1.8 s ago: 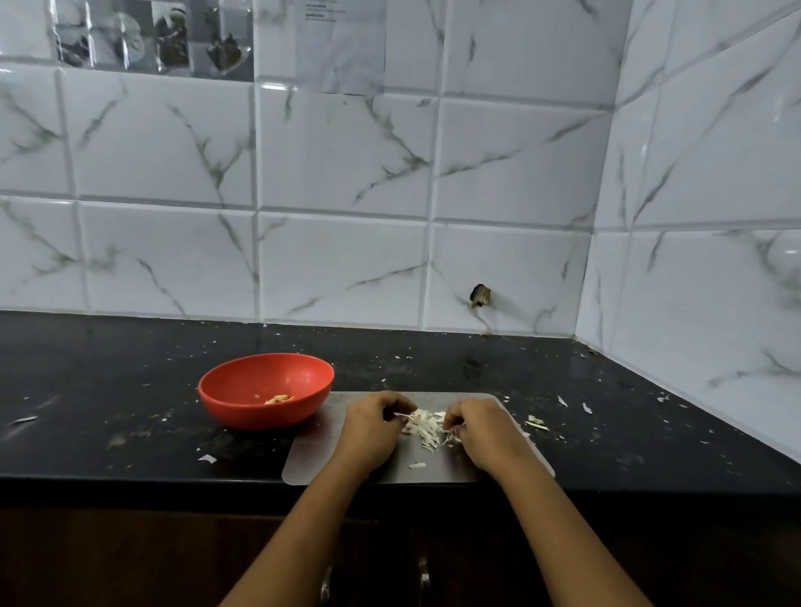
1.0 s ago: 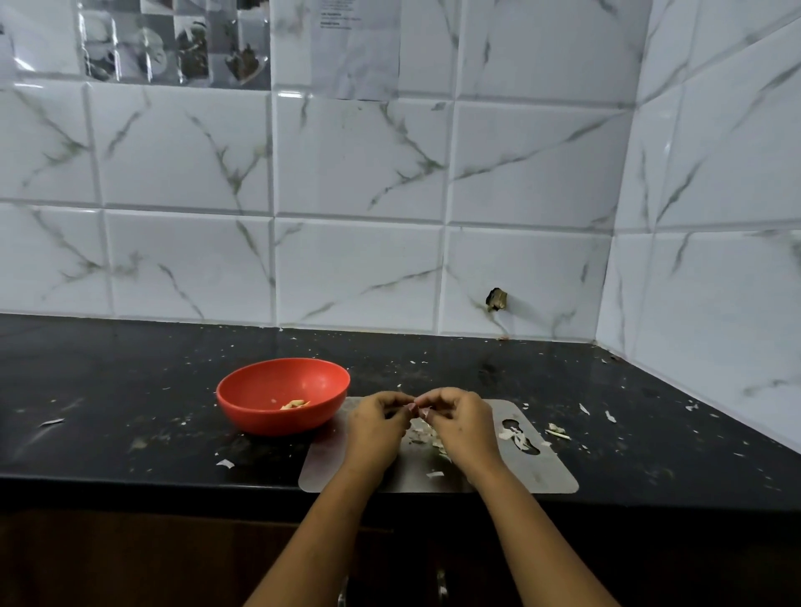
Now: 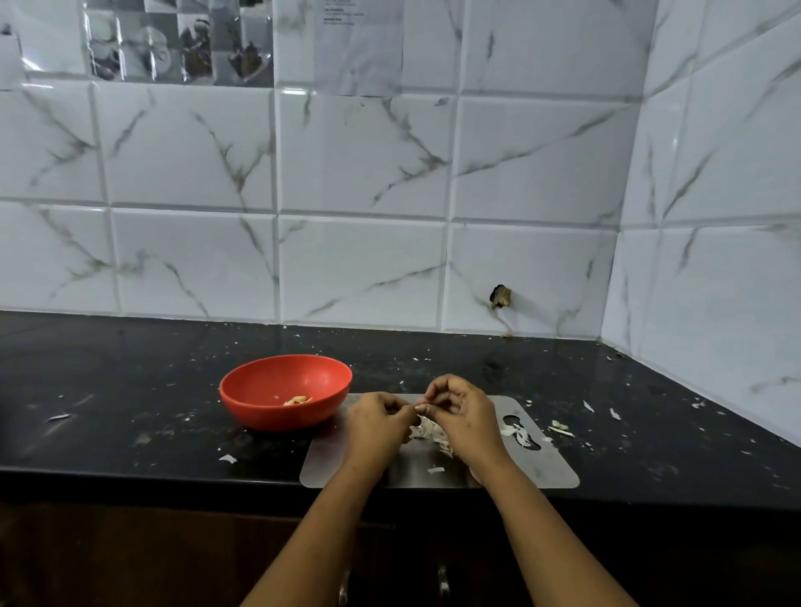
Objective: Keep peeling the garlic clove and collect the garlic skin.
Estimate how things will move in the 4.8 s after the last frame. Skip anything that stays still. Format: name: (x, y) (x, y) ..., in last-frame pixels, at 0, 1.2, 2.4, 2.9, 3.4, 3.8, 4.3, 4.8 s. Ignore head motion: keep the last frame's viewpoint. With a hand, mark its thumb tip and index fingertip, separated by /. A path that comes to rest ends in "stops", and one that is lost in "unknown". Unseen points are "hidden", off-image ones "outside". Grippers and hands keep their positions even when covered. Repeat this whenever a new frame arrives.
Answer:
left hand: (412, 409)/(420, 417) (422, 404)/(423, 397) (418, 402)/(417, 399) (421, 401)/(423, 401) (426, 405)/(425, 407) (425, 406)/(424, 407) (423, 402)/(426, 398) (407, 400)/(413, 399)
right hand: (418, 410)/(425, 401) (423, 403)/(426, 384) (421, 408)/(423, 385) (427, 404)/(429, 380) (429, 403)/(432, 379) (427, 399)/(432, 378) (429, 401)/(433, 381) (416, 403)/(411, 400)

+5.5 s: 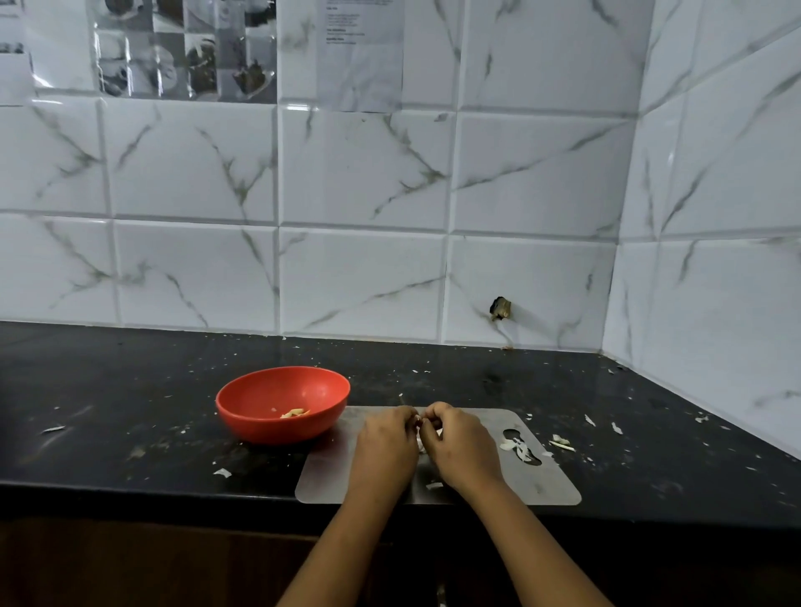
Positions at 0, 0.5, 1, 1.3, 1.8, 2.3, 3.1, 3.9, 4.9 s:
right hand: (420, 413)/(420, 416) (417, 413)/(420, 420) (419, 415)/(413, 417) (416, 417)/(411, 419) (414, 417)/(409, 422) (413, 420)/(403, 423) (416, 418)/(408, 424) (419, 413)/(407, 418) (415, 421)/(413, 434)

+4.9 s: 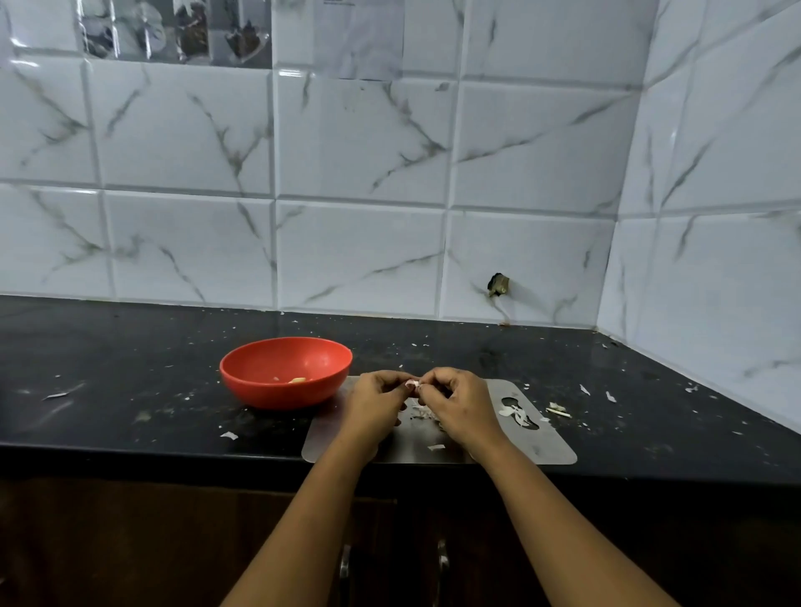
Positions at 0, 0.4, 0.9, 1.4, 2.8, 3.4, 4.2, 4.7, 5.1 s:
left hand: (414, 381)/(426, 380) (414, 379)/(428, 381) (401, 378)/(409, 374) (401, 382)/(403, 374) (413, 388)/(416, 388) (408, 382)/(416, 385) (406, 379)/(418, 378) (411, 381)/(425, 382) (405, 383)/(409, 380)
right hand: (418, 387)/(416, 399) (420, 386)/(410, 389) (437, 374)/(424, 385) (429, 384)/(417, 380) (418, 386)/(419, 398) (423, 385)/(419, 394) (420, 385)/(407, 375) (415, 382)/(418, 388) (486, 359)/(469, 360)

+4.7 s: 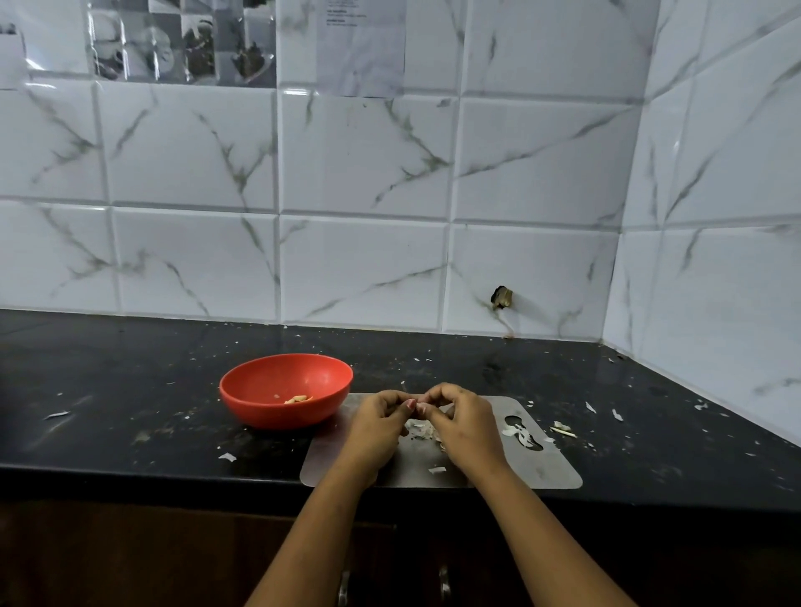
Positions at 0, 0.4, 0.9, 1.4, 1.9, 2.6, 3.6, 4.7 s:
garlic clove: (416, 405) (408, 402) (379, 361) hidden hidden hidden hidden hidden
garlic clove: hidden hidden hidden hidden hidden hidden (454, 404) (425, 404)
left hand: (411, 401)/(425, 401) (406, 403)/(409, 400) (379, 363)/(381, 361) (307, 392)/(311, 386) (381, 372)/(394, 366) (417, 420)/(436, 407) (402, 406)/(424, 394) (417, 400)/(419, 408)
right hand: (415, 402)/(419, 407) (488, 378)/(470, 379) (452, 397)/(438, 395) (442, 407)/(428, 408) (472, 409)/(452, 398) (468, 405)/(457, 409) (463, 398)/(446, 400) (431, 400)/(426, 405)

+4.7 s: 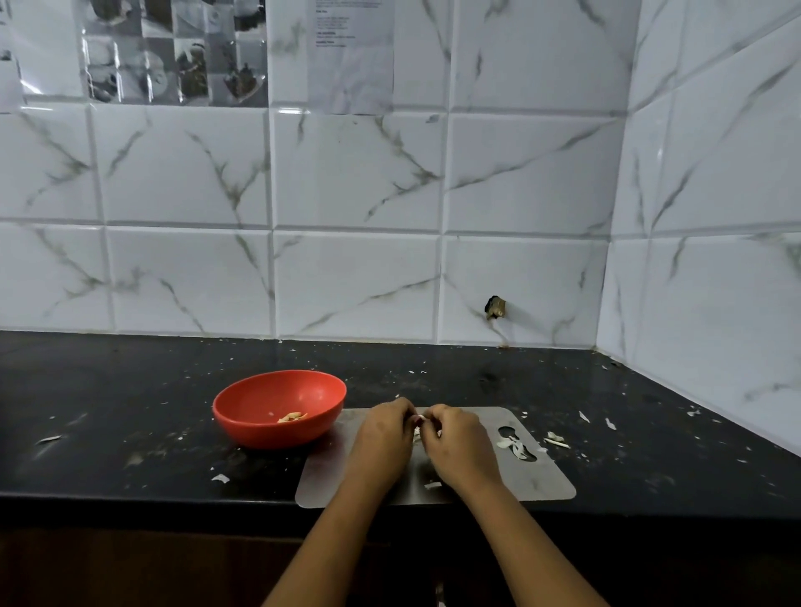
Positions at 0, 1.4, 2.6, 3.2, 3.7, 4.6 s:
garlic clove: (419, 418) (417, 413) (420, 415) (437, 407) (424, 410) (419, 417)
right hand: (425, 415)/(420, 419) (421, 415)/(414, 413) (422, 415)/(416, 416) (437, 399)/(433, 399) (429, 406)/(420, 408) (419, 416)/(410, 410)

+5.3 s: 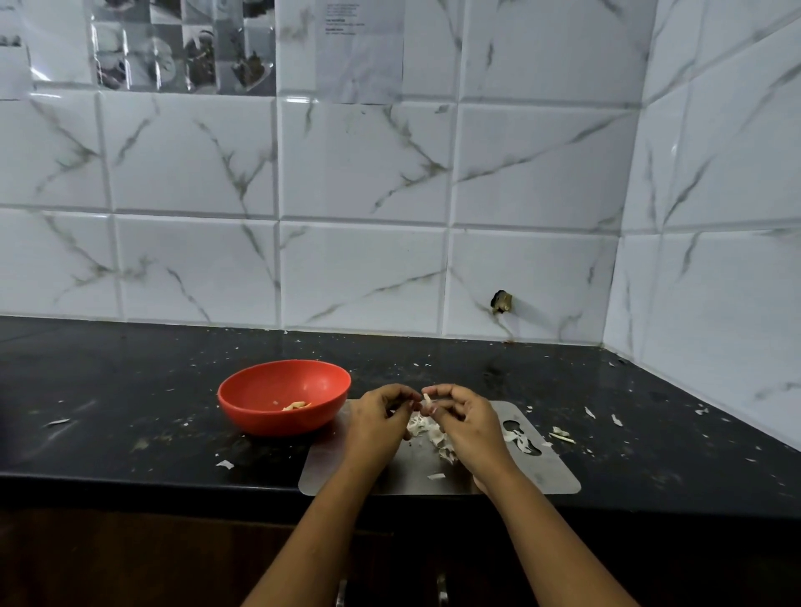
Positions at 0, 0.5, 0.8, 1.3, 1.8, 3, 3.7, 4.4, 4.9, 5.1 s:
right hand: (424, 403)/(421, 392) (422, 409)/(422, 405) (424, 405)/(418, 413) (430, 405)/(418, 412) (431, 407)/(419, 413) (431, 403)/(421, 416) (427, 407)/(424, 404) (427, 409)/(419, 412) stops

